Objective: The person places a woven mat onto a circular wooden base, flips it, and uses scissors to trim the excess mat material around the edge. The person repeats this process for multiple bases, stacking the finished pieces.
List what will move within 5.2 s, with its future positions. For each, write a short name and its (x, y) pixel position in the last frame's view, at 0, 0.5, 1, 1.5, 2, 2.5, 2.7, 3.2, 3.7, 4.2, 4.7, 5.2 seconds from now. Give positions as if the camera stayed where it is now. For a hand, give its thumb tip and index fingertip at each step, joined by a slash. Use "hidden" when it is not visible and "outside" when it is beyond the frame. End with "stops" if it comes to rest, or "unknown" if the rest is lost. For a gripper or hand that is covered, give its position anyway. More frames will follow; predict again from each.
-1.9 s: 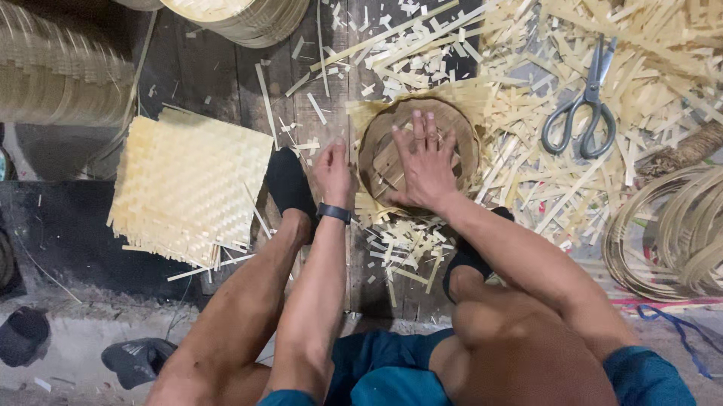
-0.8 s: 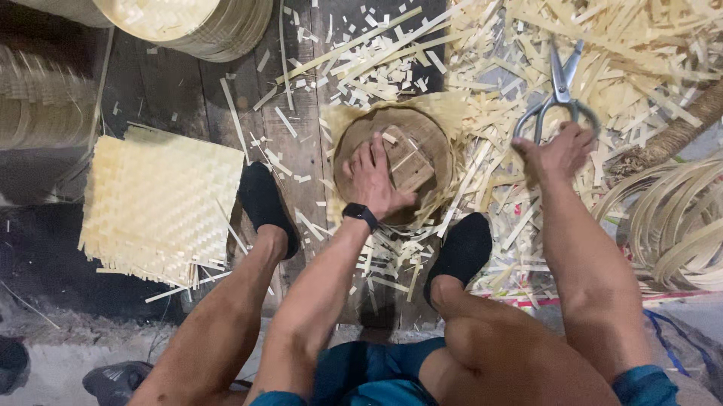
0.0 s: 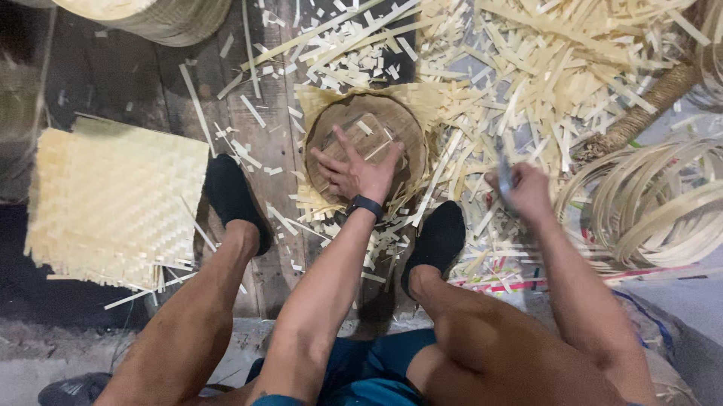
large metal scissors: (505, 178) (456, 165) (451, 147) (432, 125) (428, 128) (434, 130) (426, 132) (414, 125) (427, 134) (430, 130) (426, 133) (404, 129)
round wooden base with block: (366, 150) (366, 151) (369, 151) (371, 157) (364, 170) (361, 170) (365, 171) (362, 171) (356, 174) stops
round woven bamboo tray with rim: (366, 148) (366, 149) (369, 148) (370, 155) (364, 168) (361, 168) (365, 170) (362, 170) (356, 173) stops
left hand: (399, 148)/(334, 125) (404, 157)/(349, 120) (408, 170)/(367, 117) (404, 188)/(378, 125) (384, 210)/(390, 146) (376, 196)/(379, 154) (403, 184)/(342, 141) (388, 208)/(367, 137) (370, 220)/(381, 147) (383, 198)/(349, 146) (388, 199)/(343, 137) (372, 219)/(365, 147)
right hand: (488, 181)/(501, 177) (452, 177)/(469, 175) (451, 157)/(474, 142) (447, 143)/(454, 124) (446, 140)/(455, 125) (450, 143)/(462, 136) (435, 146)/(459, 126) (432, 144)/(448, 130) (434, 152)/(455, 145) (443, 145)/(458, 134) (437, 143)/(455, 130) (422, 143)/(444, 136)

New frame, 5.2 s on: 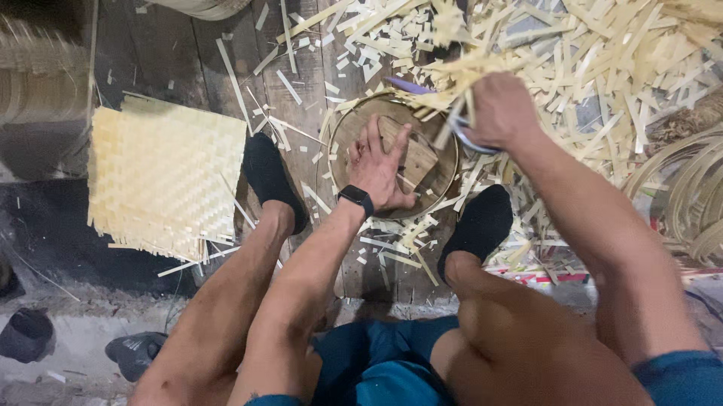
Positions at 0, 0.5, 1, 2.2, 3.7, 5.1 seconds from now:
large metal scissors: (452, 104) (453, 107) (475, 118) (582, 72) stops
round wooden base with block: (393, 156) (393, 159) (398, 158) (411, 158) (401, 128) (387, 143)
round woven bamboo tray with rim: (393, 156) (393, 159) (398, 158) (412, 158) (401, 129) (385, 135)
left hand: (410, 201)/(407, 124) (385, 190)/(428, 148) (428, 193)/(397, 120) (349, 131)/(346, 138) (366, 175)/(366, 167) (311, 101)/(316, 100)
right hand: (470, 119)/(496, 112) (476, 126)/(490, 105) (485, 122)/(504, 114) (470, 168)/(472, 168) (426, 179)/(487, 93) (478, 169)/(470, 167)

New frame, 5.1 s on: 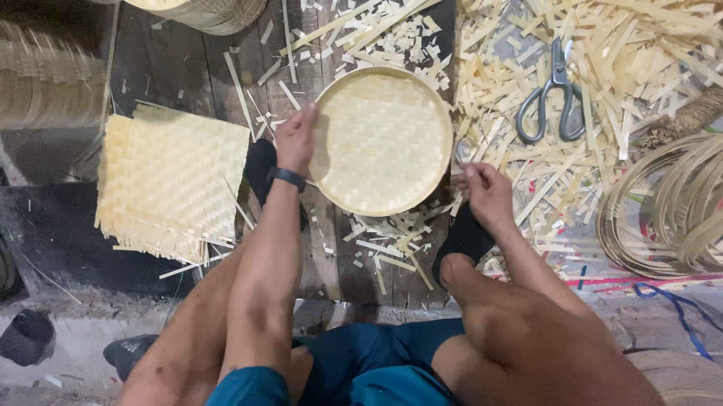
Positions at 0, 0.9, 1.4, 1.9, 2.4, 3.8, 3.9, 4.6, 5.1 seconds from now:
round woven bamboo tray with rim: (380, 141) (391, 98) outside outside hidden hidden hidden outside outside
square woven bamboo mat: (173, 184) (173, 184) (173, 184) (173, 184) (173, 172) (395, 129) (395, 125) (402, 132) (402, 132)
left hand: (311, 107)/(316, 108) (369, 173)/(389, 158) outside (188, 5)/outside (250, 174)/(199, 158) (328, 150)/(320, 147) (328, 152)/(323, 153) (306, 141)/(291, 132) (343, 107)/(340, 90)
right hand: (467, 172)/(460, 171) (447, 189)/(451, 190) (448, 184)/(451, 187) (449, 182)/(452, 186) (451, 181)/(455, 188) (463, 143)/(466, 137) (464, 142)/(467, 134) outside outside

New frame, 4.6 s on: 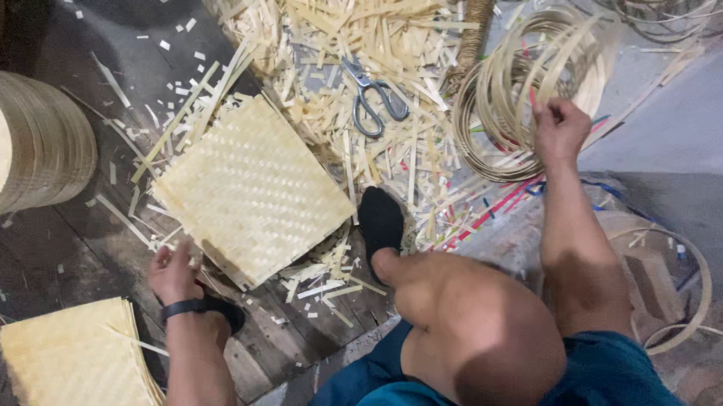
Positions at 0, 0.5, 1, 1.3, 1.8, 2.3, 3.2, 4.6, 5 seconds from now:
thin bamboo hoop: (559, 79) (499, 81) (269, 198) (262, 210) (222, 186) (159, 200) (248, 186) (258, 187) (263, 196)
left hand: (186, 244)/(169, 246) (170, 204)/(164, 191) (175, 199)/(200, 215) (162, 207)/(184, 225) (138, 218)/(164, 226) (204, 202)/(184, 192) (207, 218)/(199, 216) (221, 222)/(215, 221) (223, 229)/(214, 225)
right hand: (541, 109)/(546, 109) (593, 41)/(572, 72) (328, 95)/(326, 127) (305, 111)/(337, 143) (307, 134)/(295, 118) (167, 166)/(158, 147) (299, 145)/(300, 137) (305, 148)/(307, 140) (303, 162)/(305, 148)

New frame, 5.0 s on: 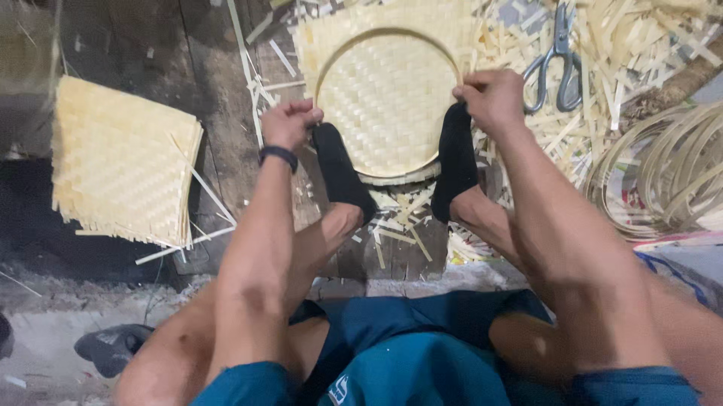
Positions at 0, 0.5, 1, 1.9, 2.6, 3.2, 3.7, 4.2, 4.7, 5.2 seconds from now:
square woven bamboo mat: (387, 97) (394, 58) (398, 68) (384, 81) (384, 91) (382, 88) (379, 89) (380, 96) (402, 85) (401, 87)
thin bamboo hoop: (389, 104) (398, 68) (396, 79) (385, 87) (385, 92) (386, 87) (379, 92) (380, 99) hidden hidden
left hand: (318, 111)/(310, 102) (371, 4)/(371, 1) (368, 10)/(368, 4) (367, 20)/(363, 33) (353, 24)/outside (319, 71)/(318, 85) (295, 111)/(294, 111) (307, 92)/(314, 94) (294, 80)/(325, 84) (311, 89)/(312, 89)
right hand: (449, 93)/(459, 79) (362, 160)/(357, 115) (359, 160)/(356, 125) (409, 2)/(411, 1) (353, 4)/(363, 18) (322, 36)/(357, 34) (470, 32)/(488, 6) (442, 101)/(454, 90) (491, 67)/(473, 73) (397, 146)/(376, 64)

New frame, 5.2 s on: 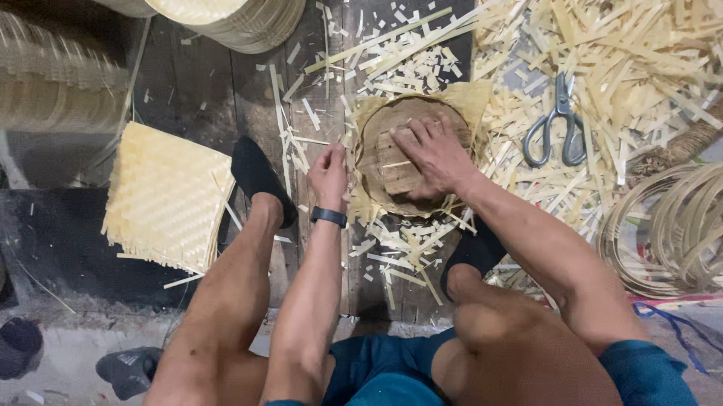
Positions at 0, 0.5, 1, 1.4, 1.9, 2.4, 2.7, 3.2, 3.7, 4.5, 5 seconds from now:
large metal scissors: (559, 117) (559, 117) (557, 131) (511, 200) (499, 155) (488, 132) (487, 142) (493, 137) (486, 129) (489, 157) (492, 140)
left hand: (336, 148)/(337, 148) (361, 146)/(346, 134) (454, 181)/(393, 135) (453, 158)/(380, 135) (451, 164)/(383, 134) (447, 179)/(393, 129) (447, 185)/(397, 128) (445, 185)/(396, 128) (433, 197)/(400, 128) (448, 179)/(389, 134) (451, 177)/(395, 132)
right hand: (409, 201)/(392, 131) (406, 192)/(414, 139) (543, 163)/(566, 152) (500, 211)/(517, 200) (496, 165)/(515, 161) (487, 148)/(516, 136) (486, 160)/(522, 147) (498, 157)/(521, 150) (488, 142)/(518, 142) (489, 174)/(518, 159) (493, 160)/(521, 144)

